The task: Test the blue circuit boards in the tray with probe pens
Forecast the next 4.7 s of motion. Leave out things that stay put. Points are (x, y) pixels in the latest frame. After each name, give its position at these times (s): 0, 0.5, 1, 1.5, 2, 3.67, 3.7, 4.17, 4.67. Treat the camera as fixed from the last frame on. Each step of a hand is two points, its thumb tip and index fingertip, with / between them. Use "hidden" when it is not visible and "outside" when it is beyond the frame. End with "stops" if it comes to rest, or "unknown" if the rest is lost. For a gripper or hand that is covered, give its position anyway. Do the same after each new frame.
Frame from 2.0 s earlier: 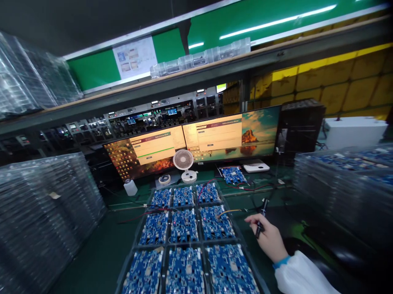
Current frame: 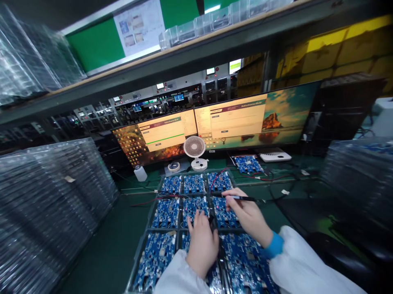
black marker pen: (238, 198) (208, 199) (208, 201) (213, 197) (221, 201) (266, 220) stops
left hand: (212, 230)/(208, 215) (210, 231)/(208, 220) (212, 234)/(209, 222) (208, 223)/(208, 222) (205, 217)/(207, 215) unknown
right hand: (228, 195)/(225, 198) (202, 196)/(203, 198) (203, 200)/(204, 201) (207, 195)/(209, 197) (216, 198)/(219, 201) (259, 216)/(261, 222) (259, 216)/(261, 222) (260, 215)/(261, 221) (261, 215)/(262, 219)

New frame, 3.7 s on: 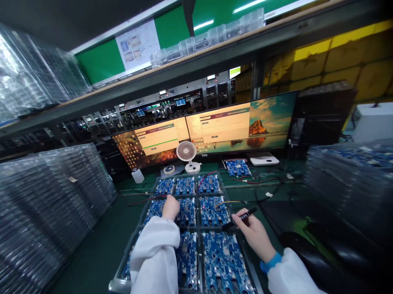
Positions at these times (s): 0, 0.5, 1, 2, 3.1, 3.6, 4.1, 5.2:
red and black power cable: hidden (154, 194) (153, 194) (139, 230) (139, 231) (131, 236) (108, 238) (122, 226)
right hand: (233, 214)/(237, 220) (234, 213)/(237, 219) (236, 213)/(239, 218) (237, 214)/(242, 216) (236, 216)/(241, 217) (239, 214)/(245, 215) unknown

